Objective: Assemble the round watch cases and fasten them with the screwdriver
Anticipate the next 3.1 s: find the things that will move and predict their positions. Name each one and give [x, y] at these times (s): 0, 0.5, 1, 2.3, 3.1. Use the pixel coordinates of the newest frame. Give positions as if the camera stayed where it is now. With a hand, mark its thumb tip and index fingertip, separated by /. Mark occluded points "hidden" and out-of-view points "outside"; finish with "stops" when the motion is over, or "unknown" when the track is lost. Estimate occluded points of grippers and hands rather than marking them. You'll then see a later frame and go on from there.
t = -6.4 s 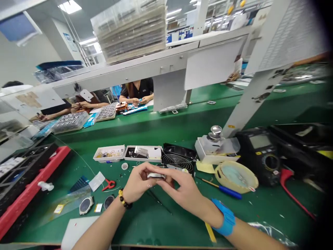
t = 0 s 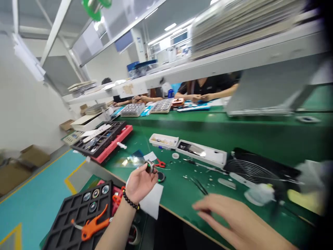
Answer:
round silver watch case with black screen: [149, 167] [202, 154] [207, 164] [200, 157] [208, 163]
left hand: [148, 164]/[150, 163] [203, 151]/[199, 149] [198, 165]/[209, 155] [199, 157]/[198, 154] [209, 167]/[207, 161]
right hand: [202, 213]/[196, 210] [206, 166]/[202, 158] [209, 168]/[206, 161] [212, 168]/[212, 158] [213, 168]/[211, 161]

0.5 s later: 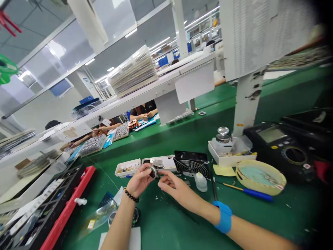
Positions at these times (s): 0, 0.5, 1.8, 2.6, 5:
round silver watch case with black screen: [153, 172] [160, 180] [155, 175] [159, 179] [148, 183]
left hand: [151, 171]/[151, 168] [155, 185]/[157, 172] [154, 175]/[154, 172] [160, 183]/[158, 178] [150, 179]/[153, 180]
right hand: [159, 183]/[157, 175] [162, 183]/[159, 176] [163, 182]/[161, 173] [164, 181]/[160, 176] [155, 185]/[161, 201]

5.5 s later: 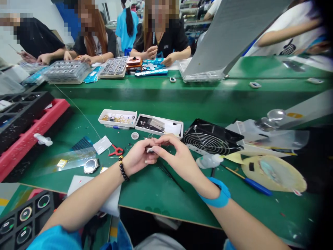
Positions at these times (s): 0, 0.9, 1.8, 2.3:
round silver watch case with black screen: [151, 149] [151, 150] [158, 139] [160, 143]
left hand: [158, 145]/[155, 146] [158, 147]/[156, 146] [162, 140]/[155, 129] [162, 144]/[159, 129]
right hand: [153, 147]/[155, 145] [157, 148]/[154, 149] [166, 138]/[161, 135] [171, 137]/[161, 137]

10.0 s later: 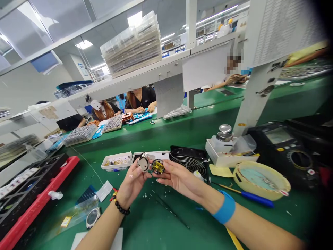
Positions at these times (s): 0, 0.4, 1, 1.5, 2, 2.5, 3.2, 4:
round black watch back with yellow battery: [158, 167] [158, 167] [158, 169] [159, 169] [159, 169] [159, 169] [158, 169] [156, 209]
left hand: [142, 167]/[147, 158] [142, 167]/[147, 160] [142, 168]/[148, 162] [142, 168]/[149, 163] [143, 168]/[150, 162] [143, 168]/[151, 162] [137, 158]/[150, 157] [137, 158]/[147, 156]
right hand: [163, 164]/[157, 163] [163, 164]/[157, 165] [163, 165]/[158, 166] [163, 164]/[157, 167] [163, 164]/[157, 167] [163, 165]/[156, 168] [163, 164]/[156, 166] [152, 202]/[151, 205]

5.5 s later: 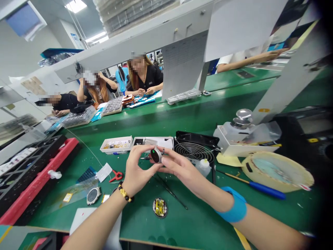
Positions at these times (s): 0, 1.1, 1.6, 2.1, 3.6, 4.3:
right hand: [162, 158]/[153, 148] [162, 160]/[154, 155] [162, 161]/[154, 155] [162, 162]/[156, 157] [163, 160]/[164, 148] [161, 164]/[163, 151]

